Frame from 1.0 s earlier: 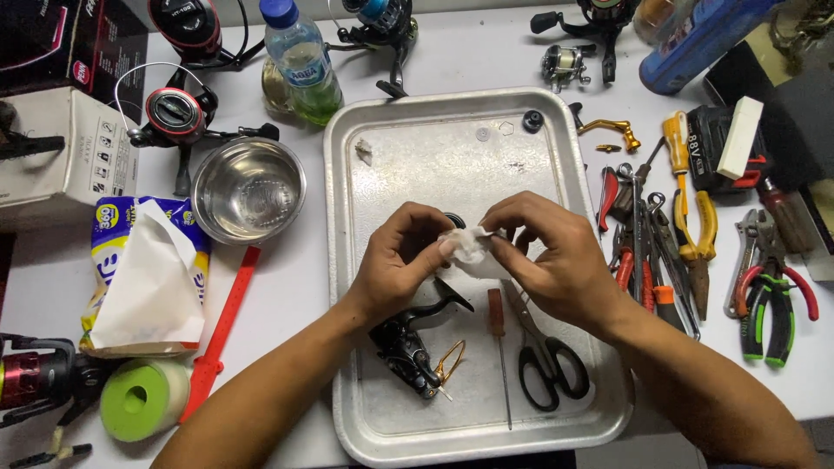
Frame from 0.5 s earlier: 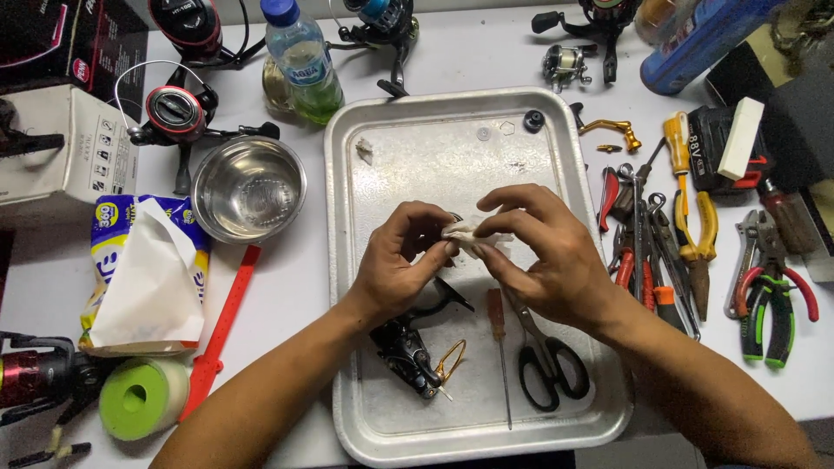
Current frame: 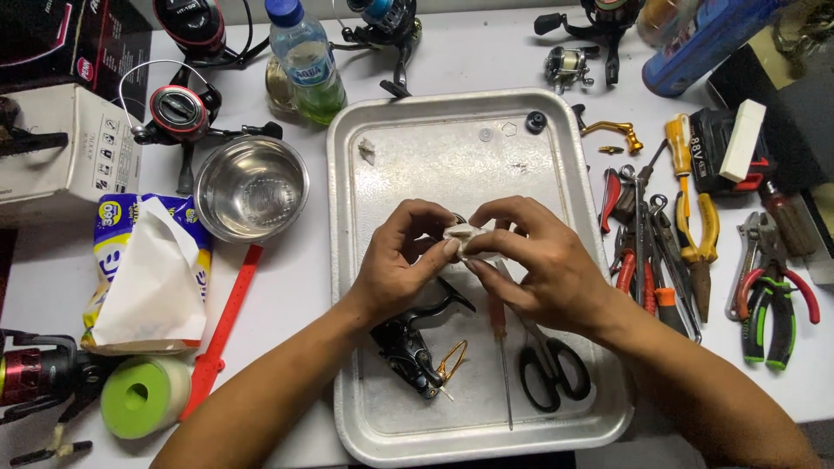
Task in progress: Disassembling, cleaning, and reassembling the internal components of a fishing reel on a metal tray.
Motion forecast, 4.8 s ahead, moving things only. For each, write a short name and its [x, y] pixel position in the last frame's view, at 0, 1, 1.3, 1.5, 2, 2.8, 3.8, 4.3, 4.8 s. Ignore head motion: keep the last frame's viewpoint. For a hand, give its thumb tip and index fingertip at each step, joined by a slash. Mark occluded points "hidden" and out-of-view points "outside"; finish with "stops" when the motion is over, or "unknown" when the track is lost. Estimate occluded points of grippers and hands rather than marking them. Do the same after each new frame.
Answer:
crumpled white tissue: [467, 241] [479, 278] [478, 285] [476, 286] [477, 292] [467, 249] [462, 238] [470, 258] [454, 221]
left hand: [455, 245]/[453, 221] [466, 253]/[470, 246] [467, 257]/[470, 258] [464, 258]/[467, 259] [468, 261]/[470, 262] [443, 248]/[449, 217] [465, 247]/[462, 235] [465, 249]/[459, 253] [451, 239]/[455, 223]
right hand: [470, 258]/[462, 250] [481, 239]/[481, 242] [475, 250]/[475, 250] [480, 253]/[473, 258] [479, 256]/[475, 260] [479, 246]/[485, 244] [489, 245]/[472, 239] [484, 252]/[474, 244] [474, 249]/[473, 246]

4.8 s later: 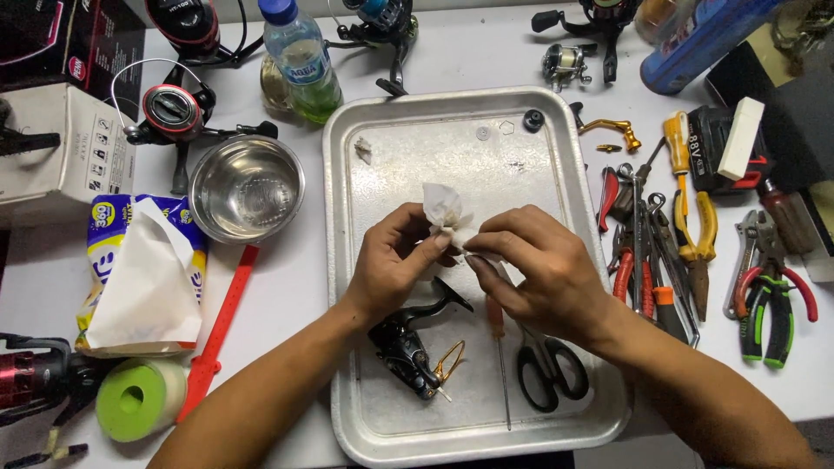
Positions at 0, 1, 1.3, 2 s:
crumpled white tissue: [450, 221] [464, 245] [459, 248] [453, 238]
small round metal bearing: hidden [516, 142] [484, 147] hidden
left hand: [447, 239]/[451, 223] [443, 247]/[444, 214] [443, 244]/[443, 212] [437, 244]/[434, 207]
right hand: [470, 250]/[469, 246] [527, 150]/[527, 135] [491, 148]/[489, 144] [480, 131]/[484, 125]

